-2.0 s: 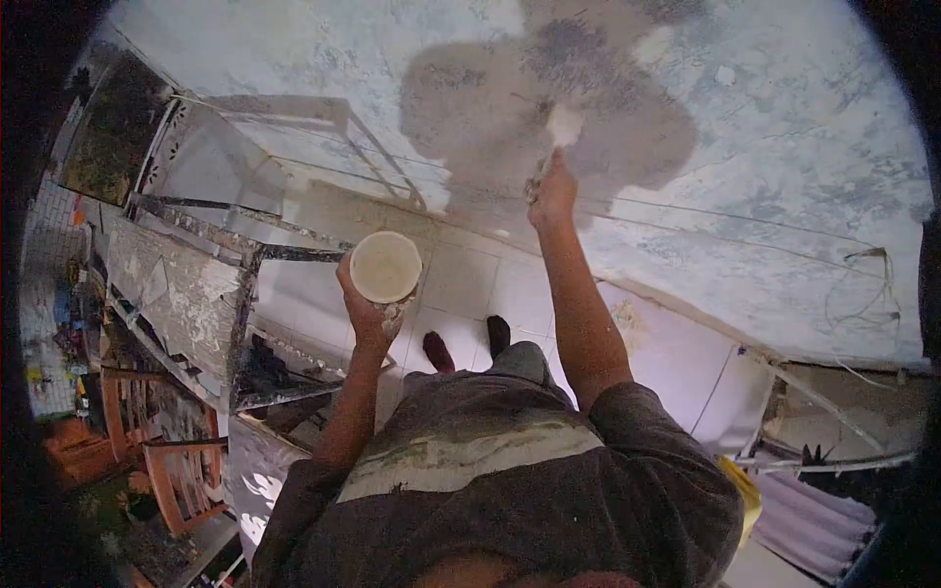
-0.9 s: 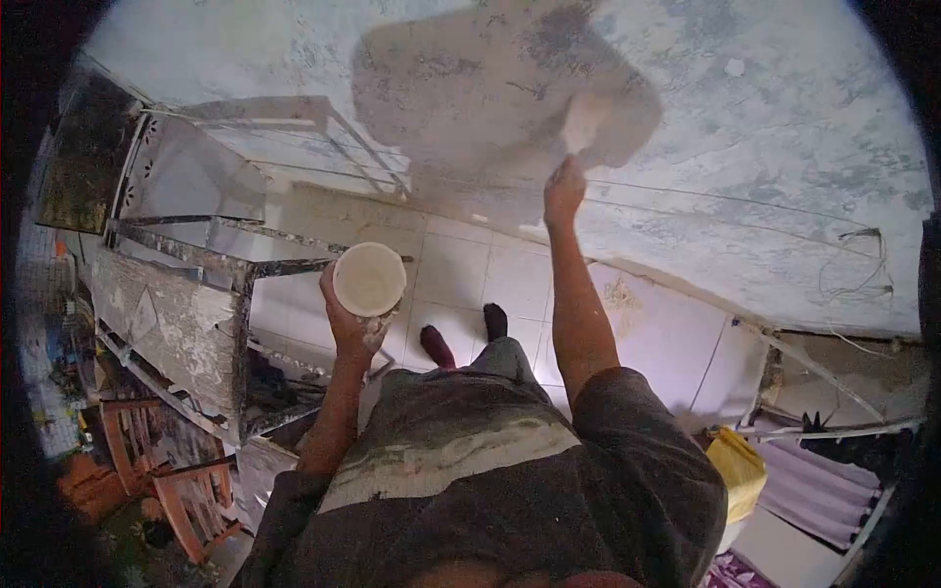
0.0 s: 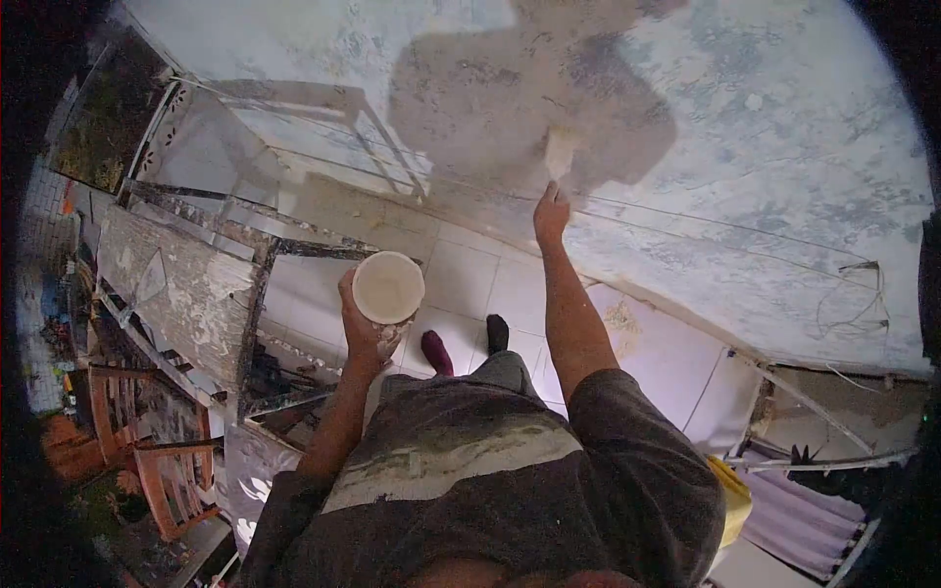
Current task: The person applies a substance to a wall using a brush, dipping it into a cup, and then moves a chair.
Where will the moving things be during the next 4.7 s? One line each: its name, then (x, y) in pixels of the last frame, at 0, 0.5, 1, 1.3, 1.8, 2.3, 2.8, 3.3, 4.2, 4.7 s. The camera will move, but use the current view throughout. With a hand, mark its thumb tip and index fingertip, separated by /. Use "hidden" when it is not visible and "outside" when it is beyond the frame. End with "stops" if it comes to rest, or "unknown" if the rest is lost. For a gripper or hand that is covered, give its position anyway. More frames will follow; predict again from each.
white paint cup: (388, 290) (386, 288) (369, 295) (369, 287) (380, 269) (374, 277) (366, 320) (455, 374) (479, 488) (377, 540)
paintbrush with red-tipped handle: (557, 162) (595, 72) (526, 192) (557, 116) (553, 172) (464, 208) (423, 269) (555, 369) (555, 471) (372, 504)
left hand: (411, 312)/(361, 268) (414, 309)/(361, 267) (399, 318)/(345, 275) (396, 309)/(349, 268) (396, 292)/(363, 248) (346, 268)/(371, 240) (403, 336)/(346, 303) (492, 379)/(422, 357) (520, 482)/(439, 487) (412, 536)/(347, 540)
right hand: (550, 186)/(548, 189) (586, 114)/(566, 136) (529, 193)/(522, 205) (556, 143)/(539, 164) (566, 225)/(553, 242) (512, 273)/(523, 278) (496, 321)/(511, 310) (623, 393)/(627, 373) (613, 467)/(620, 454) (432, 508)/(437, 490)

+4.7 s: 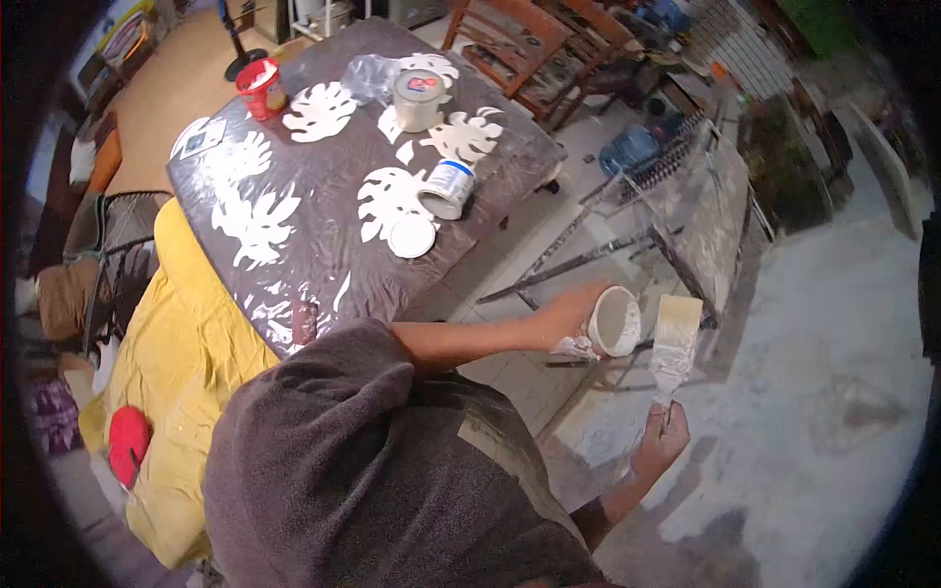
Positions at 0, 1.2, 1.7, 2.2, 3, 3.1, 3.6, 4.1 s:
white paint cup: (610, 322) (551, 154) (555, 139) (530, 141) (545, 115) (549, 114) (584, 76) (591, 28)
paintbrush with red-tipped handle: (672, 360) (560, 149) (571, 120) (548, 122) (558, 98) (563, 98) (586, 66) (588, 17)
paint-splattered metal step stool: (654, 243) (654, 243) (657, 237) (663, 236) (681, 254) (680, 254) (685, 303) (685, 303)
left hand: (607, 360)/(617, 292) (566, 180)/(538, 132) (569, 160)/(543, 116) (544, 161)/(517, 118) (558, 131)/(533, 97) (563, 129)/(537, 97) (601, 86)/(569, 66) (607, 37)/(575, 18)
right hand: (659, 404)/(654, 408) (636, 198)/(648, 194) (622, 210)/(631, 204) (630, 209)/(637, 207) (669, 270)/(681, 269) (666, 258)/(675, 259) (704, 123)/(704, 123) (700, 74)/(697, 73)

